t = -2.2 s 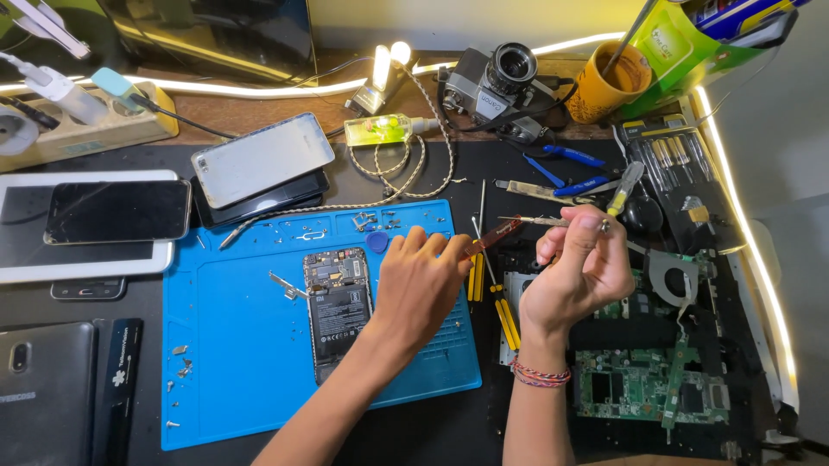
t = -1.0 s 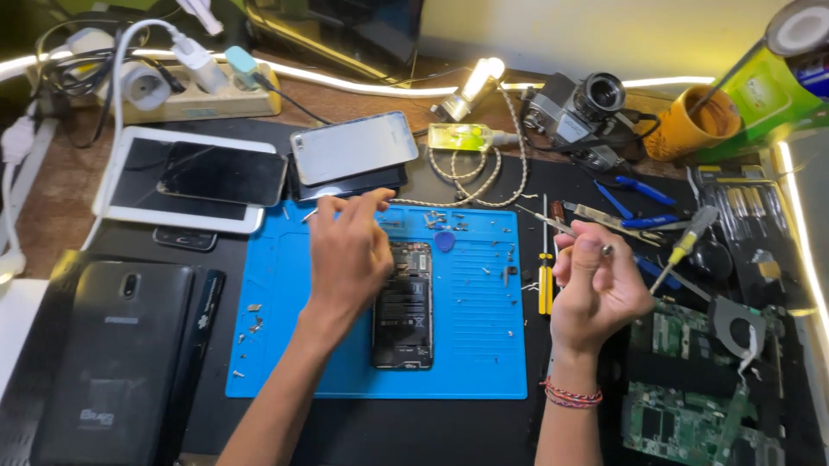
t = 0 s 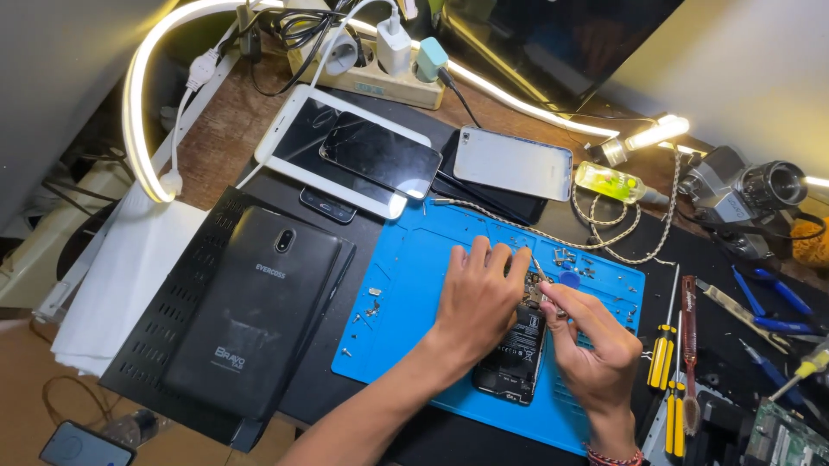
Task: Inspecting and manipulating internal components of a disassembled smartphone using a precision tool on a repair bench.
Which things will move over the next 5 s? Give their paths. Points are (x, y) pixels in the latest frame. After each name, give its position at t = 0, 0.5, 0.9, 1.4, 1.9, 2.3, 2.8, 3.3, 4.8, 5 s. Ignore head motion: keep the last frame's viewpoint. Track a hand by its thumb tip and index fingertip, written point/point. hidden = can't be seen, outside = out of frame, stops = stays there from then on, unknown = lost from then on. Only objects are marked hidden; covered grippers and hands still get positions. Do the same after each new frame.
silver precision screwdriver: (545, 281) (542, 291) (539, 281) (544, 286) (549, 285) (569, 292) (589, 307) (610, 310) outside outside
left hand: (495, 280)/(520, 251) (497, 276)/(519, 253) (501, 260)/(486, 204) (493, 251)/(468, 208) (501, 255)/(487, 215) (521, 271)/(542, 248) (556, 284)/(558, 288) (572, 301)/(576, 306) (811, 359)/(827, 362) (803, 358)/(820, 360)
right hand: (545, 307)/(545, 289) (540, 308)/(539, 293) (543, 310)/(538, 296) (545, 312)/(543, 298) (551, 313)/(546, 297) (563, 310)/(562, 300) (599, 309)/(596, 302) (624, 302)/(618, 300) outside/(823, 309) outside

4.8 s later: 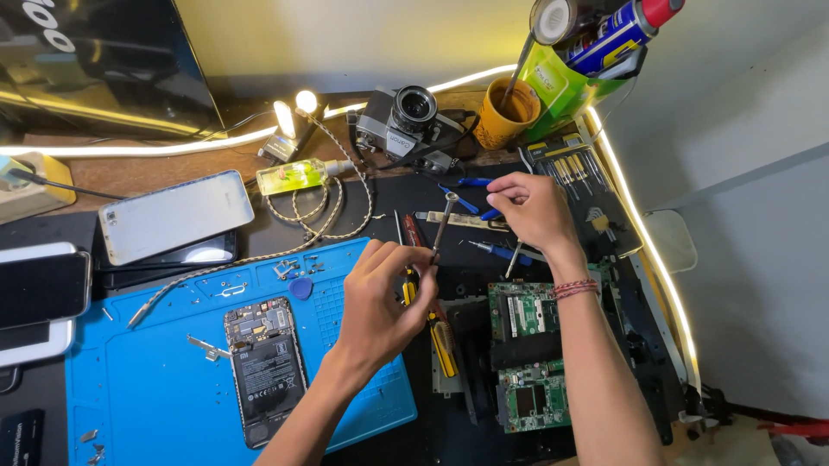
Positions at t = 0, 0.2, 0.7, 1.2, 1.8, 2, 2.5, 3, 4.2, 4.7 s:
silver precision screwdriver: (440, 230) (439, 232) (407, 239) (266, 276) outside outside outside (227, 338) (440, 276) (440, 280)
narrow black phone component strip: hidden hidden (494, 201) (357, 284) (69, 455) (80, 461) stops
left hand: (429, 266)/(437, 263) (425, 268)/(435, 263) (395, 279)/(405, 273) (268, 316)/(274, 309) outside outside outside (195, 378)/(199, 365) (431, 316)/(434, 313) (439, 324)/(436, 322)
right hand: (494, 199)/(489, 191) (503, 186)/(501, 175) (489, 190)/(491, 179) (327, 278)/(327, 259) outside outside outside (194, 349)/(200, 344) (444, 299)/(446, 294) (441, 310)/(444, 314)

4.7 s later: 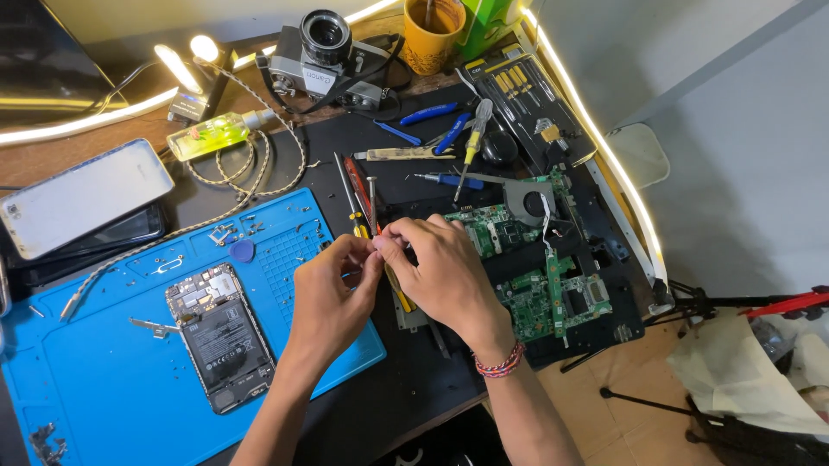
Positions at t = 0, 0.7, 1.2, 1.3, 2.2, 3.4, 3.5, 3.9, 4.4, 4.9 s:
silver precision screwdriver: (373, 211) (303, 254) (166, 278) (153, 275) (196, 265) (202, 268) (203, 268) (205, 269) (201, 266) (189, 274)
left hand: (379, 256)/(380, 256) (282, 294)/(294, 289) (161, 301)/(166, 294) (153, 298)/(154, 293) (93, 304)/(95, 292) (184, 326)/(180, 321) (183, 329)/(182, 325) (176, 332)/(180, 330) (167, 329)/(164, 327) (165, 332)/(164, 328)
right hand: (374, 239)/(386, 247) (286, 262)/(289, 252) (129, 295)/(134, 289) (116, 293)/(117, 286) (184, 258)/(189, 246) (193, 251)/(194, 251) (193, 251)/(195, 251) (192, 251)/(197, 252) (192, 251)/(193, 250) (177, 258)/(182, 256)

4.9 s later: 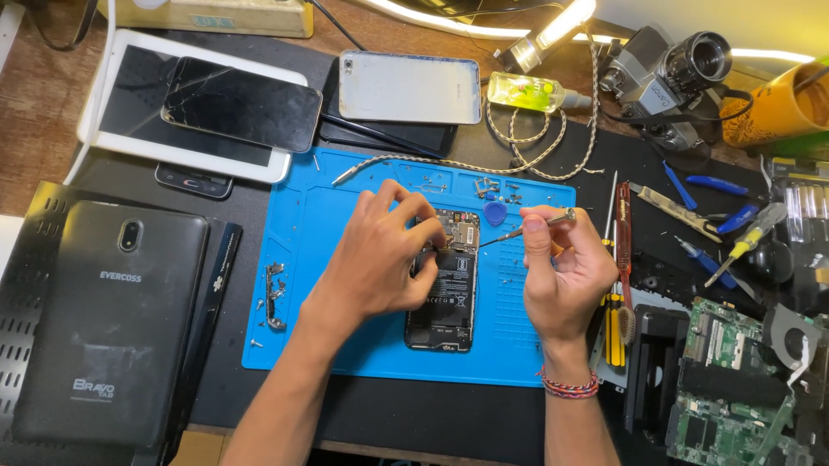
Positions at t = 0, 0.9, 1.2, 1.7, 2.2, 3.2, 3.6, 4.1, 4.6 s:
silver precision screwdriver: (527, 229) (522, 244) (514, 251) (500, 266) (500, 348) (492, 346) (489, 350) (488, 349) (493, 356)
left hand: (428, 255)/(434, 252) (404, 247)/(424, 242) (406, 249)/(421, 238) (422, 261)/(438, 252) (474, 362)/(470, 357) (475, 346)/(465, 344) (473, 344)/(460, 337) (484, 351)/(476, 345) (487, 351)/(477, 347)
right hand: (535, 211)/(525, 207) (535, 214)/(512, 232) (512, 219)/(498, 235) (494, 251)/(489, 245) (475, 349)/(483, 346) (469, 346)/(469, 357) (465, 346)/(464, 350) (475, 344)/(469, 346) (478, 344)/(469, 354)

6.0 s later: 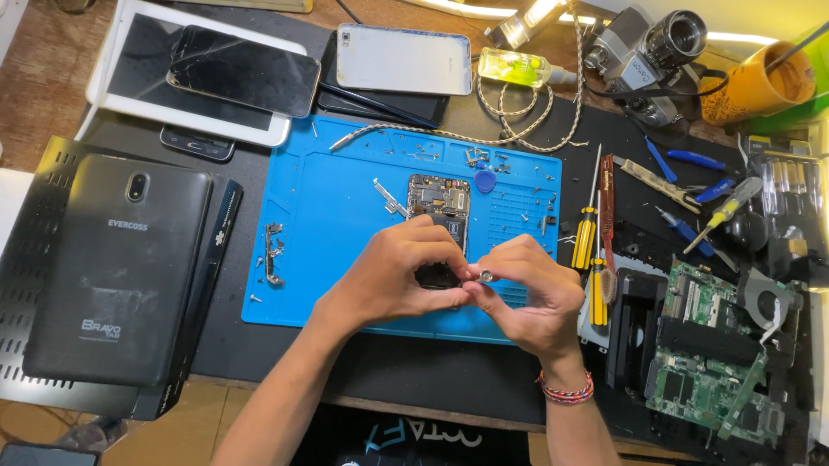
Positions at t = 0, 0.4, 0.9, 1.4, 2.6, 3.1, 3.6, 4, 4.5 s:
silver precision screwdriver: (479, 277) (483, 276) (481, 277) (483, 281) (481, 286) (486, 286) (499, 275) (515, 253) (502, 247)
left hand: (475, 293)/(464, 280) (468, 287)/(468, 283) (468, 287)/(466, 285) (472, 291)/(465, 286) (475, 295)/(463, 286) (472, 299)/(464, 288) (457, 283)/(451, 280) (441, 234)/(434, 236) (393, 211)/(397, 207)
right hand: (464, 279)/(471, 273) (468, 277)/(471, 272) (466, 278)/(470, 273) (468, 281)/(470, 277) (465, 284)/(471, 285) (469, 286)/(475, 282) (497, 277)/(507, 266) (521, 257)/(532, 244) (504, 252)/(514, 241)

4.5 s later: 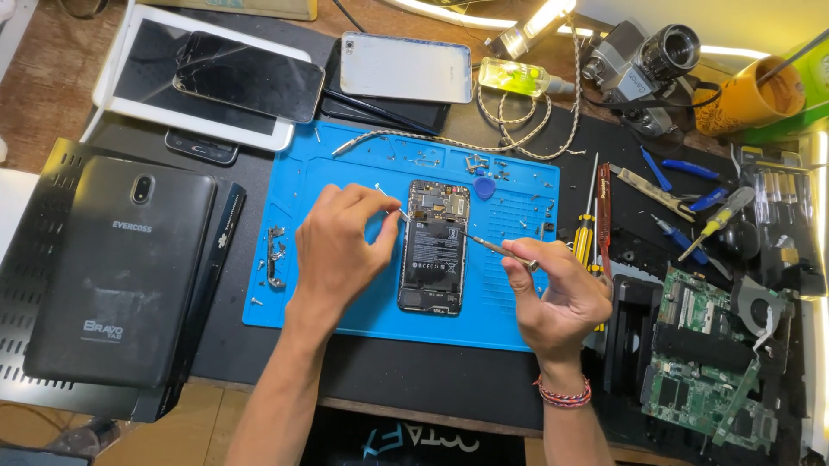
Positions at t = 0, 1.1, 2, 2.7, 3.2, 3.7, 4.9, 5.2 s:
silver precision screwdriver: (501, 251) (490, 256) (487, 256) (487, 257) (487, 258) (487, 260) stops
small silver metal bracket: (394, 207) hidden (390, 216) (389, 217) (381, 216) (383, 210) (374, 195) (374, 192)
left hand: (394, 215)/(398, 211) (404, 202)/(409, 209) (381, 206)/(400, 201) (380, 203)/(399, 188) (367, 197)/(385, 186) (367, 203)/(387, 190) (365, 197)/(375, 200) (363, 195)/(372, 193)
right hand: (502, 255)/(513, 245) (489, 258)/(499, 248) (484, 257)/(494, 248) (486, 259)/(495, 249) (486, 258)/(494, 250) (482, 259)/(490, 251) (474, 261)/(483, 253) (474, 261)/(483, 253)

